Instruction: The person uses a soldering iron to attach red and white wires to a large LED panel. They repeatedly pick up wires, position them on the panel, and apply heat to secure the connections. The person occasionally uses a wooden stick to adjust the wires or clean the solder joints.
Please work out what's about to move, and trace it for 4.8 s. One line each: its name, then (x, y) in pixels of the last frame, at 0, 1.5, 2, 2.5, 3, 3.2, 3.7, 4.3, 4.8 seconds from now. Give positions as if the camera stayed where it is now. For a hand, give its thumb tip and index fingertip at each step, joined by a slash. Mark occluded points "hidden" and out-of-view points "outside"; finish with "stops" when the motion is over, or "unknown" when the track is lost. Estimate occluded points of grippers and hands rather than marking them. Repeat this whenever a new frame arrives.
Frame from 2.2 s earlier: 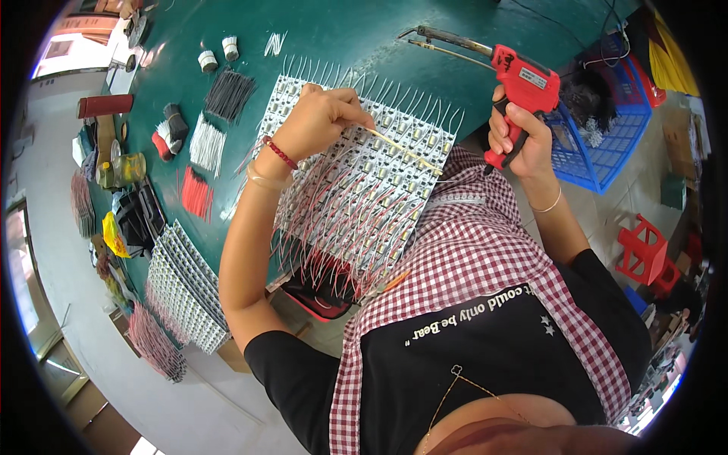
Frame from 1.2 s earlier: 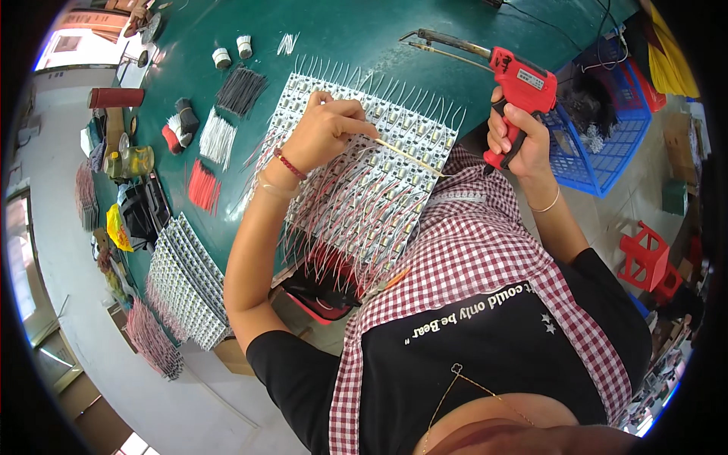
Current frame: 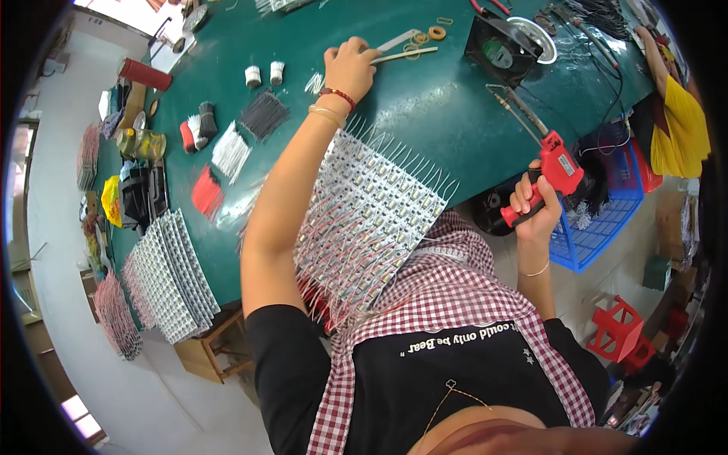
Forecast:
red soldering gun: (557, 163) (531, 138) stops
left hand: (375, 67)/(381, 56) (418, 253)/(398, 213) (414, 256)/(404, 227) (406, 257)/(409, 240) (387, 240)/(389, 230) (383, 231)/(384, 222) (384, 229)/(387, 222) (391, 243)/(401, 228) (399, 241)/(390, 214)
right hand: (544, 175)/(534, 161) (519, 161)/(503, 144) stops

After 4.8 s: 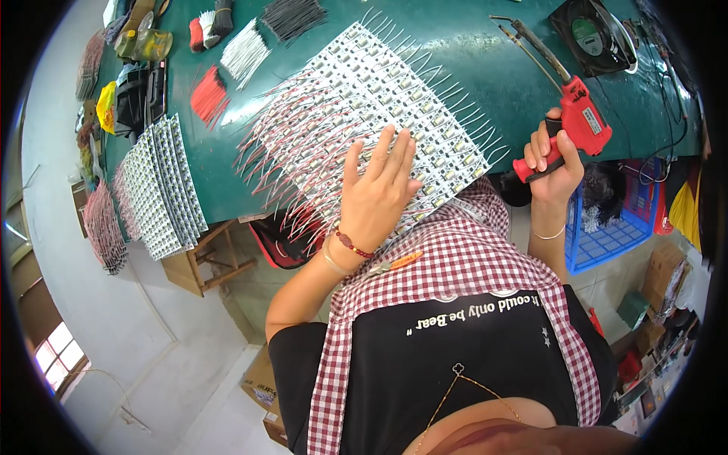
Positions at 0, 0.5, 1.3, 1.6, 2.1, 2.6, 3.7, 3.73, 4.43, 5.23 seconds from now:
red soldering gun: (580, 115) (584, 114) (588, 114) (589, 115) (591, 116) (592, 108) (593, 107) (593, 108) (589, 108) (594, 112)
left hand: (414, 178)/(411, 146) (418, 171)/(402, 140) (406, 160)/(393, 125) (398, 158)/(382, 134) (396, 157)/(379, 123) (387, 108)/(350, 74) (366, 81)/(367, 81) (366, 81)/(367, 81) (371, 80)/(369, 78) (342, 94)/(344, 96)
right hand: (563, 132)/(549, 109) (568, 131)/(554, 109) (571, 129)/(557, 106) (573, 130)/(559, 107) (576, 131)/(563, 108) (578, 125)/(563, 103) (580, 124)/(565, 102) (581, 125)/(565, 103) (577, 124)/(561, 102) (582, 128)/(567, 106)

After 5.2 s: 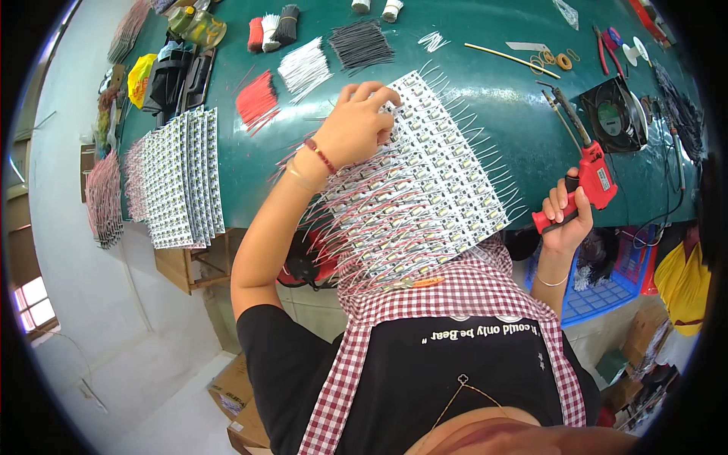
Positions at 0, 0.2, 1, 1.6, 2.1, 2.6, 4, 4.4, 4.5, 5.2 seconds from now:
red soldering gun: (593, 175) (591, 172) (589, 171) (587, 170) (589, 172) (577, 158) (594, 177) (593, 179) (576, 156) (493, 174)
left hand: (379, 130)/(381, 132) (399, 139)/(409, 114) (405, 159)/(401, 135) (400, 145)/(402, 122) (392, 133)/(387, 108) (376, 68)/(371, 59) (393, 54)/(389, 56) (409, 78)/(401, 71) (410, 107)/(405, 99) (456, 209)/(454, 209)
right hand: (581, 188)/(571, 168) (579, 185)/(568, 166) (578, 185)/(567, 167) (577, 184)/(565, 166) (578, 186)/(567, 169) (571, 177)/(556, 160) (579, 191)/(565, 174) (577, 191)/(563, 175) (557, 179)/(544, 161) (466, 208)/(476, 187)

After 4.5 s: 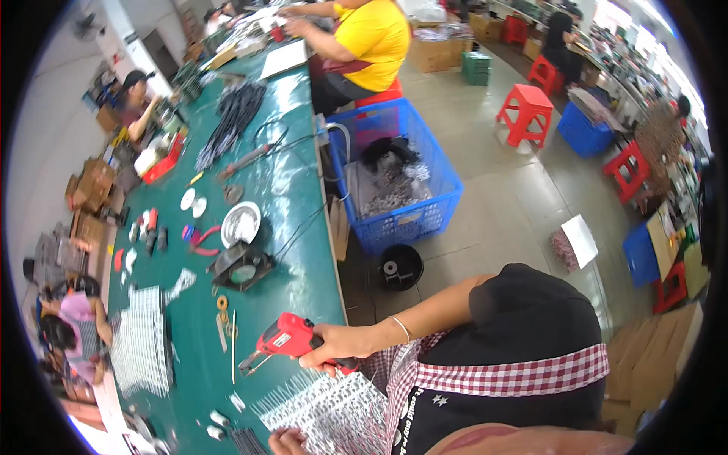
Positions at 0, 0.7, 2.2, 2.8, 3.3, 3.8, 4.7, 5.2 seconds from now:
red soldering gun: (287, 337) (321, 385) (326, 385) (310, 389) (279, 381) (284, 396) (293, 395) (293, 398)
small bunch of black wires: hidden (347, 401) (351, 403) (346, 408) (300, 443) (289, 430) (288, 428) (287, 439)
left hand: (289, 430)/(285, 425) (350, 409)/(352, 407) (355, 410)/(349, 409) (352, 414)/(345, 413) (305, 445)/(301, 444) (298, 438)/(290, 433) stops
right hand: (306, 366)/(299, 361) (349, 400)/(334, 392) (355, 399)/(340, 395) (343, 407)/(323, 396) (301, 394)/(294, 387) (301, 406)/(308, 401) (312, 406)/(313, 402) (311, 408)/(315, 405)

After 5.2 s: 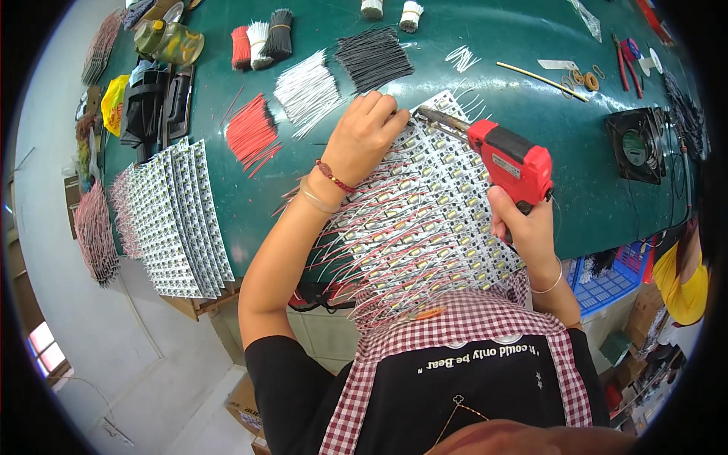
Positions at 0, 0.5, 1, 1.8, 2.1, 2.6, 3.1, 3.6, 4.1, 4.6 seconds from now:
red soldering gun: (508, 159) (536, 152) (539, 161) (517, 175) (521, 175) (533, 170) (551, 176) (529, 190) (534, 189) (528, 191)
small bunch of black wires: (389, 113) (367, 111) (344, 110) (419, 131) (420, 131) (423, 136) (425, 141) (428, 146) hidden hidden
left hand: (390, 125)/(404, 116) (392, 127)/(403, 117) (338, 124)/(349, 108) (397, 142)/(413, 129) (399, 143)/(413, 129) (400, 143)/(415, 129) (405, 150)/(420, 135) (408, 159)/(423, 145) stops
right hand: (490, 188)/(492, 191) (515, 181)/(514, 187) (519, 192)/(514, 176) (498, 204)/(500, 205) (501, 204)/(503, 204) (513, 202)/(510, 194) (531, 206)/(524, 201) (514, 218)/(509, 208) (517, 219)/(512, 206) (511, 220)/(509, 214)

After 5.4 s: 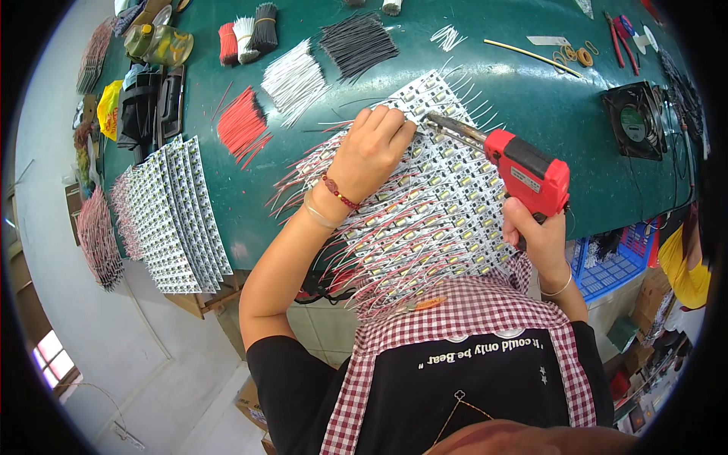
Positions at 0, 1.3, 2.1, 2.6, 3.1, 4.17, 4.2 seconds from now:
red soldering gun: (524, 169) (529, 190) (545, 193) (544, 207) (534, 212) (541, 211) (541, 211)
small bunch of black wires: hidden (428, 139) (434, 148) (437, 154) hidden hidden hidden
left hand: (395, 141)/(412, 126) (407, 153)/(420, 138) (406, 153)/(420, 139) (414, 170)/(430, 153) stops
right hand: (506, 200)/(506, 193) (513, 217)/(510, 211) (523, 221)/(521, 228) (524, 234)/(521, 233) (513, 240)/(514, 236) (521, 237)/(515, 222) (522, 237)/(516, 222)

